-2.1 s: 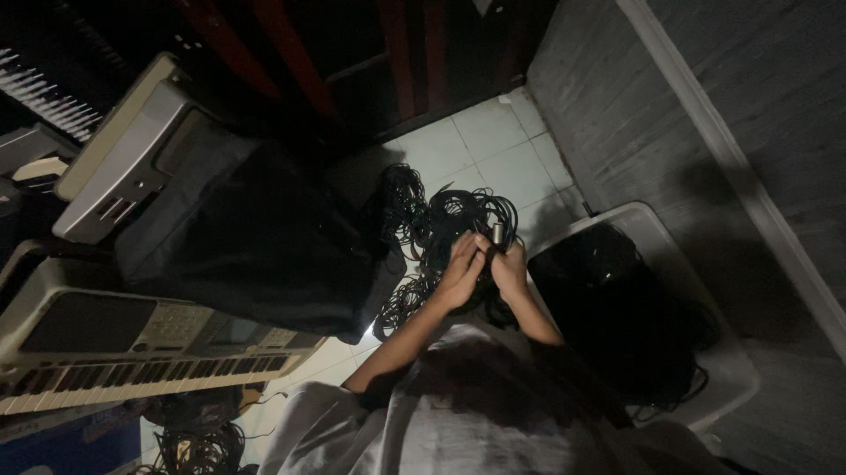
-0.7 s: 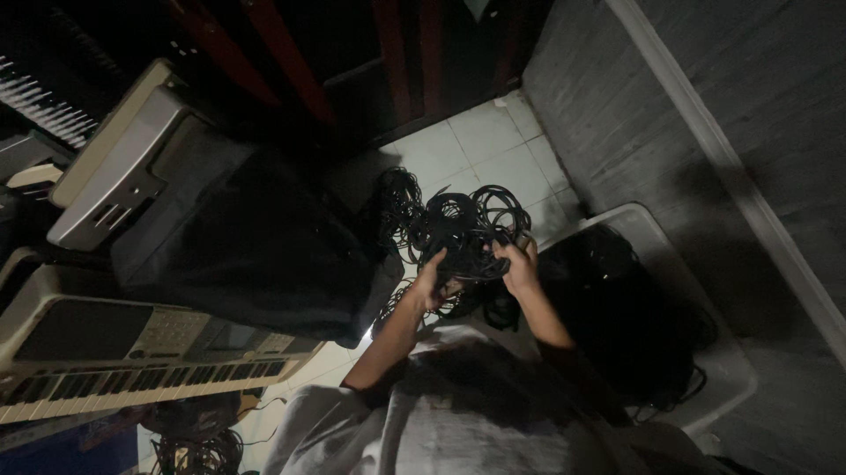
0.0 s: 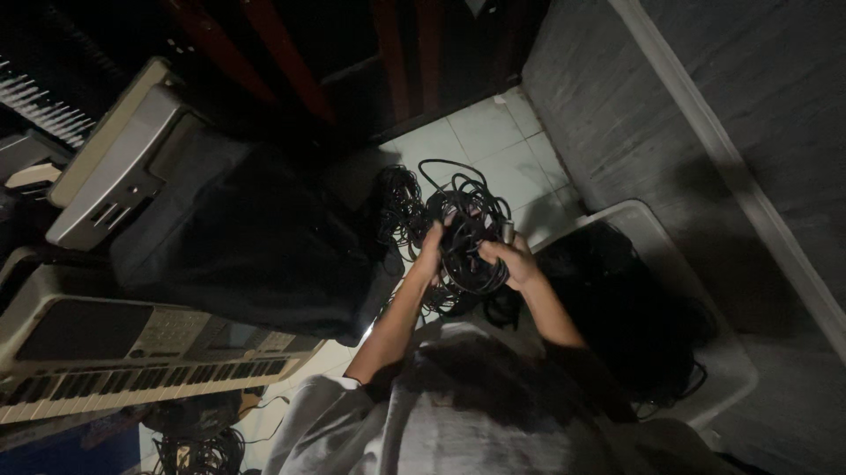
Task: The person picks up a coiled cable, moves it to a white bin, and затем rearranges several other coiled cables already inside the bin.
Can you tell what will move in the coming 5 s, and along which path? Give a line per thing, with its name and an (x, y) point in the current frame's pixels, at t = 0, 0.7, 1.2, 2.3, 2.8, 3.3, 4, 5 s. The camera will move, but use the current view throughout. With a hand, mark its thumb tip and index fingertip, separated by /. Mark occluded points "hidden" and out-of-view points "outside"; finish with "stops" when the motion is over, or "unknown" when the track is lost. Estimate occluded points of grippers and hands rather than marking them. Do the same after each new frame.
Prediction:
coiled black cable with silver connector: (472, 240) (470, 244) (473, 251) (521, 337) (582, 408) (610, 465) (632, 456) (729, 433)
left hand: (435, 221)/(461, 215) (473, 237)/(477, 235) (460, 216)/(453, 208) (518, 295)/(520, 308) (590, 380)/(575, 391) outside/(611, 471) (621, 447)/(629, 448) (740, 420)/(735, 416)
right hand: (486, 245)/(491, 248) (470, 250)/(489, 215) (477, 253)/(487, 234) (525, 342)/(536, 326) (599, 409)/(614, 403) (624, 466)/outside (656, 470)/(662, 457) (772, 445)/(763, 435)

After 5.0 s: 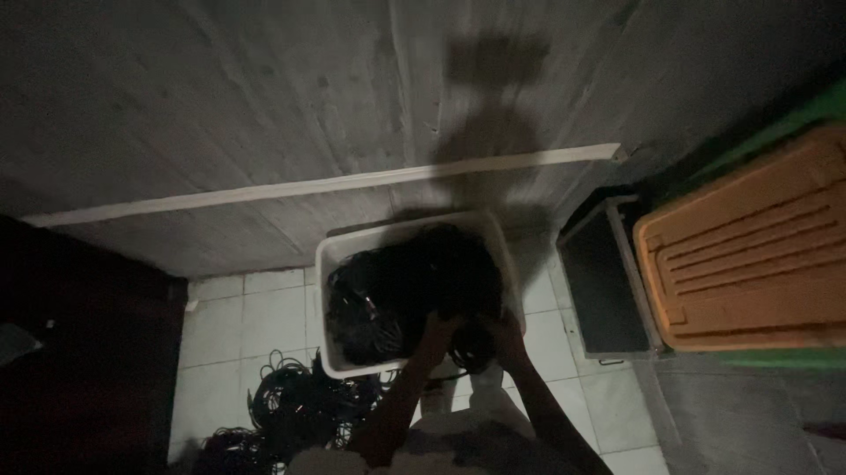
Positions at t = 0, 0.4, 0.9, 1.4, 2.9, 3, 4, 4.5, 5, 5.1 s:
coiled black cable with silver connector: (472, 330) (484, 287) (473, 275) (469, 278) (464, 279) (464, 280) (451, 297) stops
left hand: (464, 317)/(467, 309) (476, 280)/(462, 274) (470, 279)/(453, 272) (465, 269)/(456, 253) (466, 284)/(458, 272) (467, 281)/(459, 268) (462, 285)/(454, 269) (436, 268)/(430, 252) (417, 208)/(404, 183) (417, 214)/(405, 189)
right hand: (479, 314)/(479, 304) (495, 278)/(496, 268) (481, 271)/(484, 266) (473, 281)/(480, 278) (467, 275)/(475, 278) (467, 274)/(476, 277) (462, 290)/(474, 269) (458, 252)/(465, 232) (441, 206)/(450, 170) (440, 210)/(449, 174)

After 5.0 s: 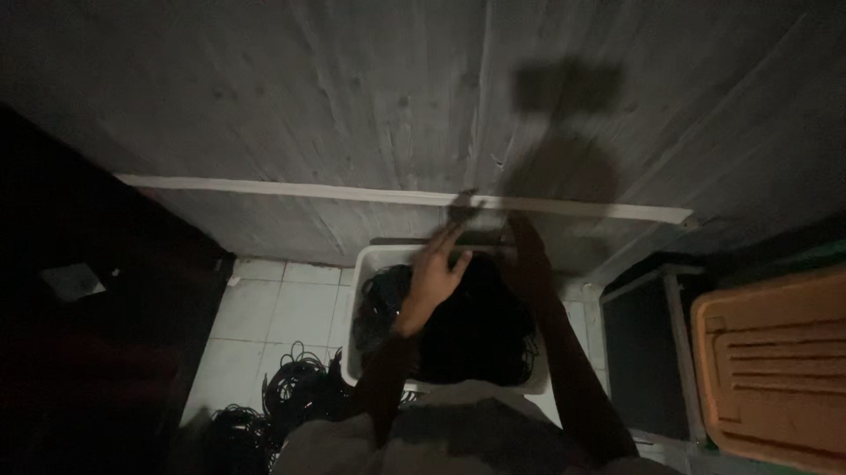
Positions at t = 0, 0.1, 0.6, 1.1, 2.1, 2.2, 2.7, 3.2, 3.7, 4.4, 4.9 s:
large coiled black cable bundle: hidden hidden (350, 425) (350, 425) (350, 425) (350, 425) (350, 425) (350, 425) (350, 425) (350, 425) (335, 446)
left hand: (470, 250)/(461, 222) (468, 257)/(460, 228) (470, 290)/(457, 263) (440, 367)/(418, 341) outside outside outside outside outside (251, 466)/(235, 459) (296, 467)/(284, 465)
right hand: (495, 251)/(512, 216) (492, 255)/(510, 220) (494, 282)/(505, 249) (461, 344)/(463, 305) outside outside outside outside outside/(138, 456) (231, 449)/(223, 424) (284, 462)/(272, 454)

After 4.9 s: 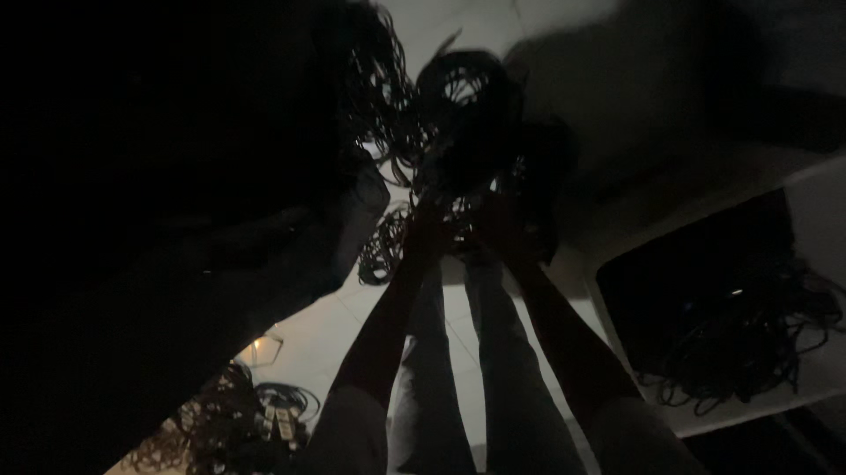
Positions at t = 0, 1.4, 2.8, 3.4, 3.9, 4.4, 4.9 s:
large coiled black cable bundle: (459, 211) (472, 233) (476, 214) (477, 223) (490, 221) (492, 227) (484, 227)
left hand: (459, 220)/(452, 198) (483, 246)/(478, 226) (476, 223)/(486, 214) (473, 240)/(470, 276) (492, 264)/(507, 245) (501, 256)/(504, 235) (492, 286)/(478, 273)
right hand: (469, 213)/(471, 191) (464, 267)/(471, 258) (485, 258)/(487, 248) (488, 280)/(496, 259) (528, 278)/(531, 271) (507, 323)/(514, 308) (499, 314)/(507, 299)

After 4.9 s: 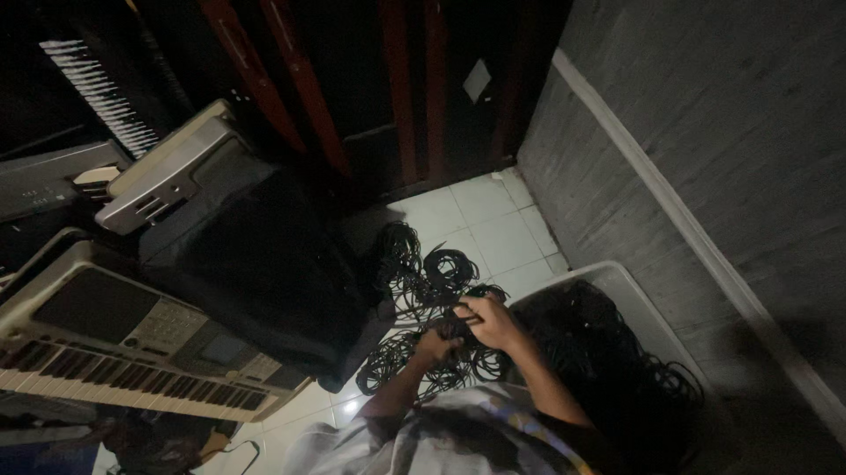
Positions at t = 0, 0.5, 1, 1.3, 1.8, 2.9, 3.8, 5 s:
large coiled black cable bundle: (461, 339) (458, 331) (455, 340) (455, 336) (460, 332) (476, 341) (481, 339) (473, 330)
left hand: (464, 339)/(455, 341) (452, 330)/(442, 338) (438, 318)/(438, 321) (429, 311)/(451, 320) (431, 303)/(448, 313) (482, 329)/(470, 325) (489, 331)/(467, 289) (463, 331)/(463, 315)
right hand: (458, 311)/(462, 306) (471, 301)/(464, 296) (475, 330)/(480, 318) (472, 315)/(472, 317) (477, 311)/(475, 308) (466, 308)/(478, 319) (477, 315)/(477, 319) (487, 321)/(477, 312)

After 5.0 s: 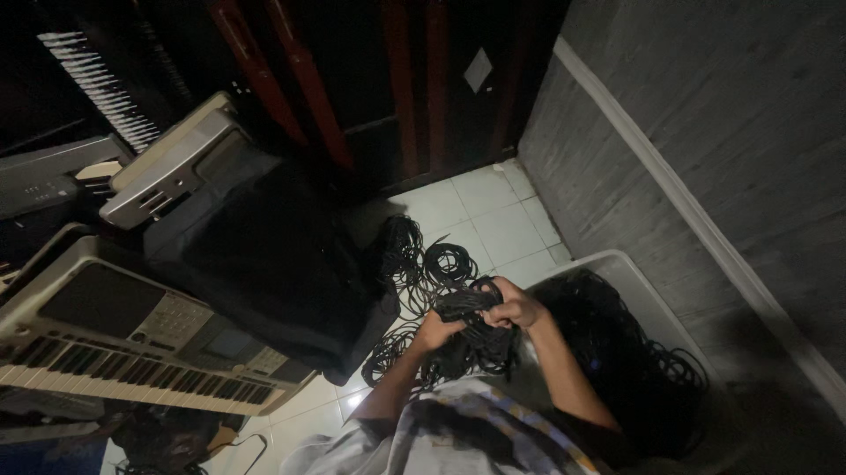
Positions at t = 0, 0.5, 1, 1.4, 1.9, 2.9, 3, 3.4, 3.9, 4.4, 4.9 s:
large coiled black cable bundle: (476, 323) (476, 321) (485, 301) (475, 301) (486, 301) (486, 318) (482, 323) (482, 331) (478, 323) (476, 322) (482, 317)
left hand: (466, 324)/(466, 308) (460, 344)/(459, 324) (440, 310)/(440, 309) (444, 298)/(439, 296) (439, 306)/(443, 317) (418, 315)/(429, 323) (430, 321)/(441, 329) (436, 350)/(432, 347) (415, 323)/(413, 324) (440, 314)/(441, 316) (436, 301)/(439, 319)
right hand: (490, 314)/(481, 305) (502, 315)/(492, 308) (519, 300)/(512, 292) (488, 293)/(493, 289) (509, 282)/(516, 278) (508, 301)/(515, 298) (492, 308)/(496, 306) (487, 311)/(494, 309) (498, 312)/(503, 310) (487, 301)/(492, 301) (490, 294)/(498, 296)

